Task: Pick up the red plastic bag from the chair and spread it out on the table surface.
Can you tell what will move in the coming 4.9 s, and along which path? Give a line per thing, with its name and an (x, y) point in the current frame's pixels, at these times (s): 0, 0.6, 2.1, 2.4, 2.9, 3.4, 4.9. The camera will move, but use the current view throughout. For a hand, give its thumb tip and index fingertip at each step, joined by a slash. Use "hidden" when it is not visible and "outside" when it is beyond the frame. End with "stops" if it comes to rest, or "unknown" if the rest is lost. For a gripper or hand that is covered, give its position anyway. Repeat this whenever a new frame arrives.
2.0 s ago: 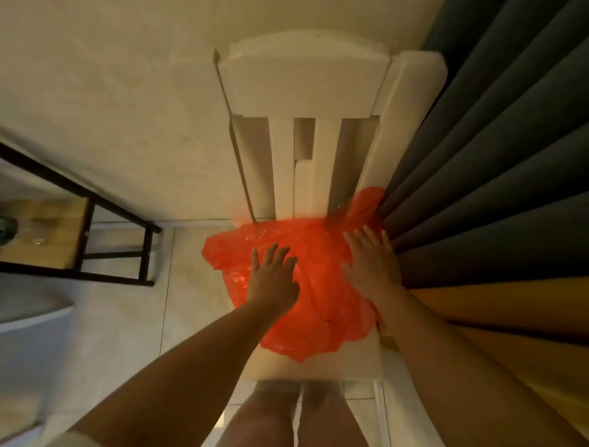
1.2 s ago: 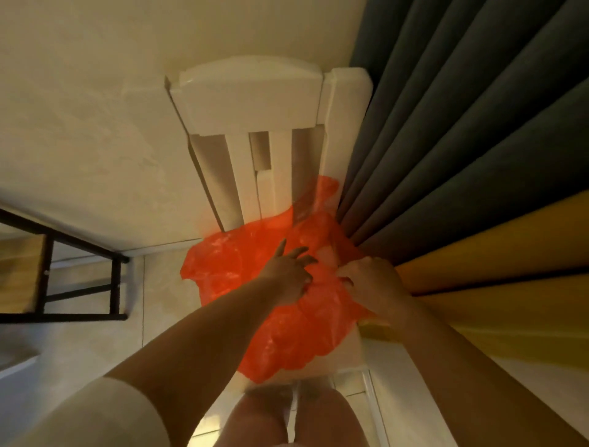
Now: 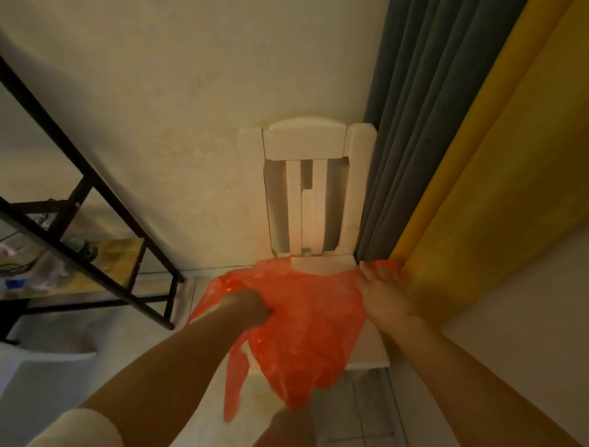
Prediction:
red plastic bag: (299, 327) (323, 419) hidden hidden hidden hidden hidden
left hand: (270, 305)/(263, 305) (307, 329)/(313, 328) unknown
right hand: (365, 291)/(356, 272) outside unknown

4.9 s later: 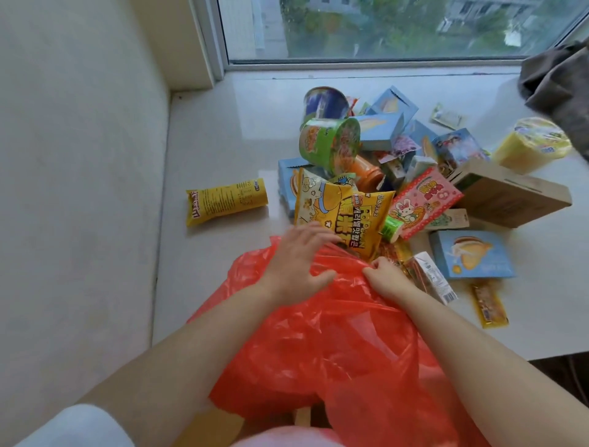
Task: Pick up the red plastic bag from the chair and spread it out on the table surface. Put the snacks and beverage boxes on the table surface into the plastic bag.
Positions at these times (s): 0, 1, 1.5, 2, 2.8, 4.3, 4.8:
red plastic bag: (331, 341) (318, 333) (312, 352) (329, 343) stops
yellow popcorn bag: (343, 213) (343, 213) (343, 213) (343, 213) (343, 213) (334, 188) (316, 183)
white milk carton: (433, 278) (433, 278) (433, 278) (433, 278) (425, 272) (386, 256) (425, 248)
white milk carton: (329, 258) (329, 258) (329, 258) (334, 259) (339, 273) (347, 244) (347, 244)
left hand: (333, 269)/(335, 233) (288, 306)/(307, 254) (285, 319)/(288, 295) (338, 261)/(332, 250) (331, 281)/(332, 263) (343, 221)/(337, 209) (345, 211)/(331, 201)
right hand: (363, 269)/(368, 271) (345, 290)/(336, 273) (340, 319)/(331, 301) (388, 280)/(391, 267) (418, 265)/(427, 270) (380, 258)/(389, 255) (414, 250)/(426, 244)

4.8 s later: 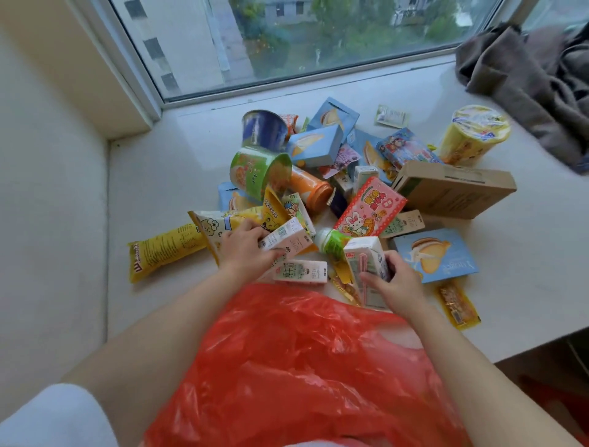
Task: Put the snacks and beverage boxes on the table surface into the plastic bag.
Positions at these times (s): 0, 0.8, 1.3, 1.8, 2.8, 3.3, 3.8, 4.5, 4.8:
red plastic bag: (304, 369) (304, 369) (304, 369) (272, 372) (262, 363) (272, 372) (277, 373) (262, 365) (264, 367)
yellow popcorn bag: (241, 223) (292, 368) (242, 365) (258, 354) stops
white milk carton: (367, 270) (375, 321) (329, 349) (236, 401) hidden hidden hidden hidden hidden
white milk carton: (286, 242) (302, 374) (267, 398) (267, 398) (267, 398) (267, 398) (267, 398) hidden hidden
left hand: (284, 243)/(270, 233) (306, 375)/(289, 376) (291, 367)/(284, 340) (219, 338)/(210, 318) (166, 285)/(148, 263) (184, 348)/(175, 313) (230, 413)/(235, 400) (204, 322)/(210, 302) (256, 307)/(268, 278)
right hand: (358, 273)/(369, 265) (366, 322)/(366, 309) (321, 356)/(324, 338) (259, 411)/(232, 390) (281, 282)/(270, 255) (283, 323)/(285, 292) (280, 351)/(272, 314) (291, 312)/(310, 280) (295, 338)/(293, 335)

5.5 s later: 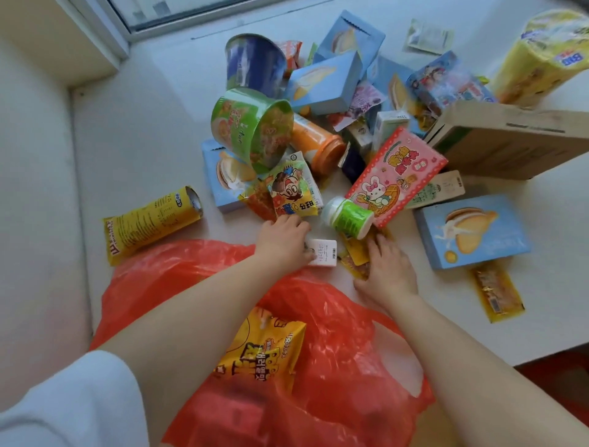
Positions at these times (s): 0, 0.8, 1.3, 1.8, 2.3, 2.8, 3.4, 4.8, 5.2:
red plastic bag: (276, 350) (276, 350) (276, 350) (276, 350) (276, 350) (276, 350) (276, 340) (249, 327) (249, 331)
white milk carton: (315, 252) (315, 224) (298, 193) (303, 184) (270, 204) (174, 395) outside outside outside
small green bottle with white cap: (349, 218) (349, 218) (341, 218) (335, 217) (354, 218) (302, 291) (221, 333) hidden hidden
clear and orange snack packets: (359, 256) (357, 270) (331, 237) (314, 244) (332, 236) (285, 300) (234, 328) (202, 281) (210, 276)
yellow cartoon snack packet: (294, 187) (294, 187) (303, 174) (292, 174) (303, 182) (214, 289) (143, 365) (128, 367) (134, 366)
left hand: (316, 249)/(307, 222) (319, 238)/(299, 227) (314, 190)/(292, 195) (316, 186)/(306, 184) (299, 194)/(289, 183) (212, 363)/(199, 329) (118, 415)/(122, 391) (68, 331)/(66, 302) (100, 346)/(84, 334)
right hand: (353, 274)/(369, 234) (375, 277)/(377, 274) (338, 235)/(335, 224) (325, 244)/(322, 235) (321, 244)/(330, 243) (283, 333)/(291, 322) (220, 377)/(221, 369) (170, 288)/(166, 271) (137, 418)/(126, 369)

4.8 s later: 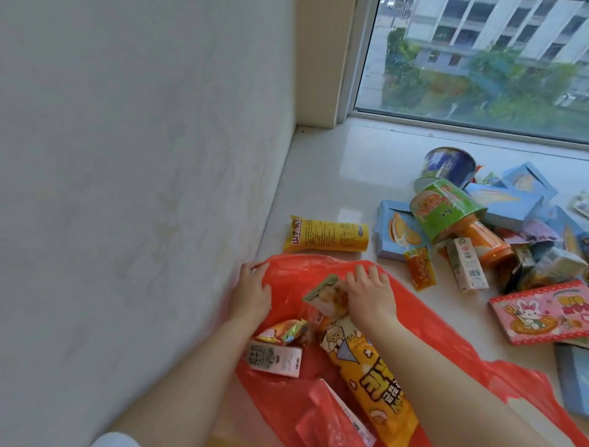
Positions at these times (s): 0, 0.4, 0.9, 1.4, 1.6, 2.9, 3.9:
red plastic bag: (368, 359) (375, 362) (371, 365) (378, 365) (382, 369) (371, 384) (344, 361)
yellow cartoon snack packet: (283, 332) (286, 334) (290, 337) (317, 345) (309, 344) (354, 328) hidden
left hand: (263, 279)/(265, 259) (277, 303)/(271, 288) (243, 306)/(244, 304) (241, 293)/(239, 291) (297, 328)/(311, 320) (288, 332)/(277, 329) (437, 270)/(413, 252)
right hand: (354, 290)/(349, 277) (276, 376)/(278, 332) (310, 342)/(298, 316) (349, 359)/(330, 337) (308, 375)/(309, 332) (390, 366)/(374, 333) (499, 308)/(492, 298)

